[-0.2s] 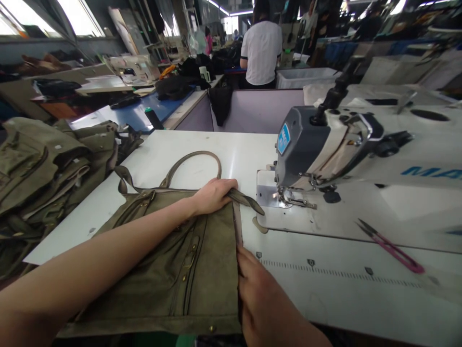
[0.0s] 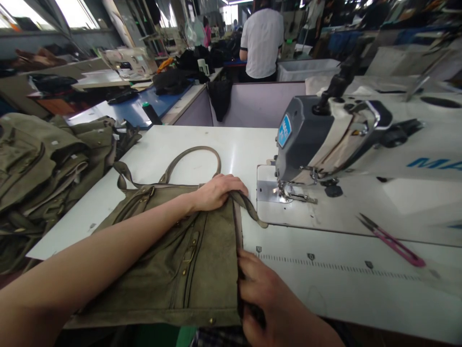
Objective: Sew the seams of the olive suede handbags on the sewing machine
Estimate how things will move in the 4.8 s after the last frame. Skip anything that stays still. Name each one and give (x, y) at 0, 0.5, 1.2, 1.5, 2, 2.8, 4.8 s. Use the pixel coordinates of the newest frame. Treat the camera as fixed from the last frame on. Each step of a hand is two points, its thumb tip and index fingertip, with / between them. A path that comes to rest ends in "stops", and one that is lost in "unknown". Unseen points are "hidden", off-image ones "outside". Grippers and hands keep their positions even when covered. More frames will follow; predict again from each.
olive suede handbag: (172, 253) (168, 255) (161, 253) (153, 255) (164, 257) (163, 259) (222, 231)
left hand: (225, 195)/(245, 196) (228, 188)/(226, 186) (216, 185)/(207, 200) (220, 209)/(215, 220) (229, 198)/(230, 197) (231, 199)/(225, 194) (276, 187)/(277, 179)
right hand: (248, 310)/(232, 319) (234, 291)/(214, 301) (233, 284)/(213, 274) (235, 289)/(216, 271) (240, 285)/(217, 272) (236, 299)/(220, 271) (296, 246)/(274, 248)

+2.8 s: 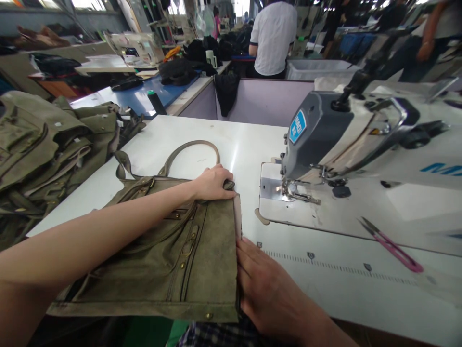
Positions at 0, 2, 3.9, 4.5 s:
olive suede handbag: (165, 247) (224, 224) (201, 233) (211, 238)
left hand: (234, 194)/(229, 188) (280, 184)/(281, 177) unknown
right hand: (235, 291)/(221, 263) (298, 243)/(277, 244) (284, 302)/(261, 293) (285, 308)/(264, 293)

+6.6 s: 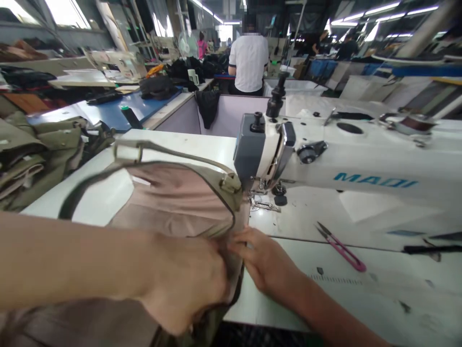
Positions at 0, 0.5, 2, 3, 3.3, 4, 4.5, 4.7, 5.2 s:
olive suede handbag: (155, 236) (161, 256) (163, 240) (163, 252) (169, 241) (169, 228) (166, 244) (167, 238) (161, 243)
left hand: (222, 281)/(225, 272) (202, 244)/(235, 228) (199, 239)/(236, 220) (204, 243)/(243, 226) (209, 229)/(245, 214) (225, 245)/(230, 236) (186, 342)/(222, 281) (198, 321)/(216, 300) (215, 335)/(232, 304)
right hand: (245, 250)/(227, 252) (249, 271)/(226, 265) (247, 236)/(233, 226) (232, 314)/(214, 299) (235, 292)/(220, 282) (250, 265)/(226, 246) (240, 302)/(228, 312) (235, 302)/(223, 313) (236, 319)/(222, 329)

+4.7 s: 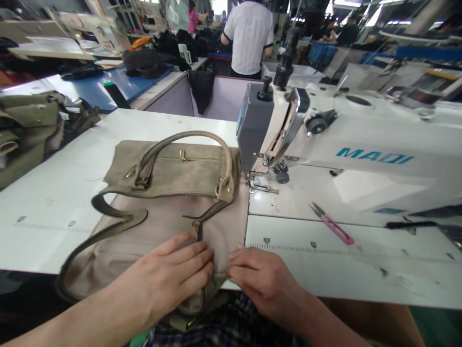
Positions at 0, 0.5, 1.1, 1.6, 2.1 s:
olive suede handbag: (166, 217) (160, 222) (172, 207) (186, 183) (189, 171)
left hand: (202, 290)/(218, 272) (217, 301)/(233, 276) (226, 254)/(237, 236) (223, 221)/(242, 214) (227, 205)/(243, 205)
right hand: (236, 272)/(225, 282) (237, 287)/(224, 296) (247, 245)/(234, 248) (249, 231)/(236, 218) (251, 214)/(237, 202)

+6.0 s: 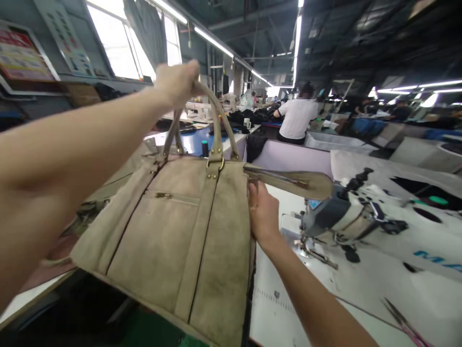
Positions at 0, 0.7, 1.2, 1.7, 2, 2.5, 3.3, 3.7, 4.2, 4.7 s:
olive suede handbag: (180, 241) (197, 251) (206, 253) (208, 253) (207, 255) (206, 255) (239, 253) (242, 257) (243, 257) (243, 263)
left hand: (208, 93)/(197, 78) (244, 227)/(246, 225) (250, 235)/(263, 233) (256, 244)/(271, 232) (267, 234)/(268, 229) (270, 233)/(259, 223) (295, 233)/(294, 228) (297, 237)/(296, 232) (295, 237)/(298, 230) (289, 273)/(298, 277)
right hand: (251, 188)/(245, 189) (261, 242)/(266, 225) (270, 304)/(259, 297) (269, 297)/(255, 291) (269, 315)/(253, 296) (265, 310)/(253, 301) (304, 310)/(286, 311) (314, 323)/(292, 316) (312, 325)/(291, 313) (311, 333)/(287, 319)

